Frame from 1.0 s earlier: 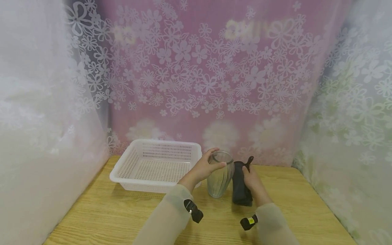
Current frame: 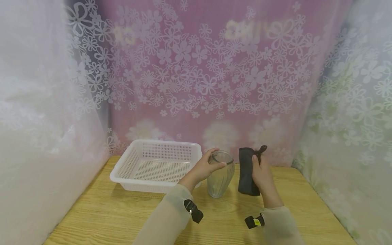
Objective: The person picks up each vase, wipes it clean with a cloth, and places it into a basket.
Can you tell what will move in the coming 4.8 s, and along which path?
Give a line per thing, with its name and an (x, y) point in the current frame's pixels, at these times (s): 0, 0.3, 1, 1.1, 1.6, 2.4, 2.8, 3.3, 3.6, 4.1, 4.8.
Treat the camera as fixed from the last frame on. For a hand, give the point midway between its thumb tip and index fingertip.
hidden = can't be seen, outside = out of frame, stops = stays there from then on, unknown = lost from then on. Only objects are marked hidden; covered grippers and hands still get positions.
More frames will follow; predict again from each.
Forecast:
dark grey folded cloth: (248, 171) (247, 168) (235, 164) (233, 164) (234, 164) (235, 168) (235, 171) (235, 177) (234, 180) (233, 187) (232, 192)
right hand: (259, 152) (259, 149) (245, 150) (244, 150) (247, 150) (246, 152) (245, 156) (244, 160) (243, 163) (240, 168) (237, 172)

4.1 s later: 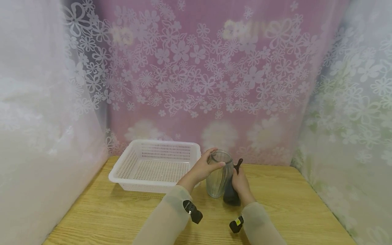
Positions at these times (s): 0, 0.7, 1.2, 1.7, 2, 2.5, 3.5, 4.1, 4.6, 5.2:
dark grey folded cloth: (232, 186) (231, 191) (231, 193) (233, 192) (236, 189) (241, 181) (241, 168) (230, 166) (233, 166) (233, 171)
right hand: (239, 167) (236, 171) (235, 172) (237, 172) (241, 169) (248, 162) (252, 152) (242, 151) (245, 150) (244, 155)

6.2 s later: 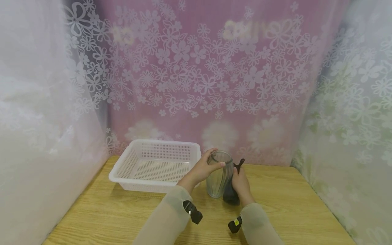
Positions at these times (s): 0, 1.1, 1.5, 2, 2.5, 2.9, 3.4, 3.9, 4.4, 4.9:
dark grey folded cloth: (231, 184) (231, 192) (233, 193) (238, 185) (241, 179) (243, 177) (245, 176) stops
right hand: (241, 166) (237, 174) (240, 173) (247, 167) (251, 162) (254, 159) (256, 158) stops

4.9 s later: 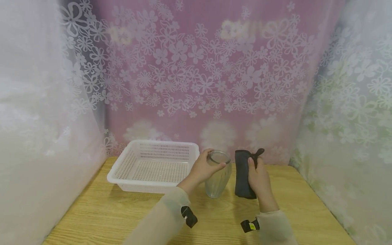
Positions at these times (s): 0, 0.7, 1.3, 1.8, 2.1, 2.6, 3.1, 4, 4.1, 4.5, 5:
dark grey folded cloth: (244, 174) (239, 170) (231, 166) (230, 167) (230, 167) (231, 168) (232, 172) (231, 180) (231, 182) (231, 188) (231, 194)
right hand: (255, 157) (250, 153) (242, 151) (241, 151) (242, 151) (242, 151) (242, 155) (241, 163) (240, 164) (237, 169) (235, 171)

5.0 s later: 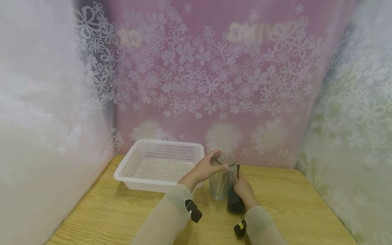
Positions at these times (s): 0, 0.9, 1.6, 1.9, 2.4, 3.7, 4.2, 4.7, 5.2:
dark grey folded cloth: (235, 195) (240, 191) (248, 176) (248, 171) (239, 167) (237, 171) (237, 177) (235, 183) (234, 189)
right hand: (240, 173) (245, 171) (259, 158) (261, 152) (247, 156) (248, 156) (248, 159) (245, 167) (243, 170)

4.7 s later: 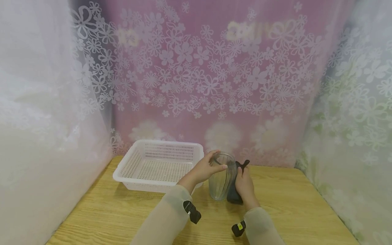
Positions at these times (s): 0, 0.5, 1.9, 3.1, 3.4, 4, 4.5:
dark grey folded cloth: (235, 182) (234, 188) (234, 195) (245, 175) (246, 171) (238, 168) (235, 167)
right hand: (245, 166) (243, 169) (241, 175) (258, 157) (259, 152) (248, 154) (247, 154)

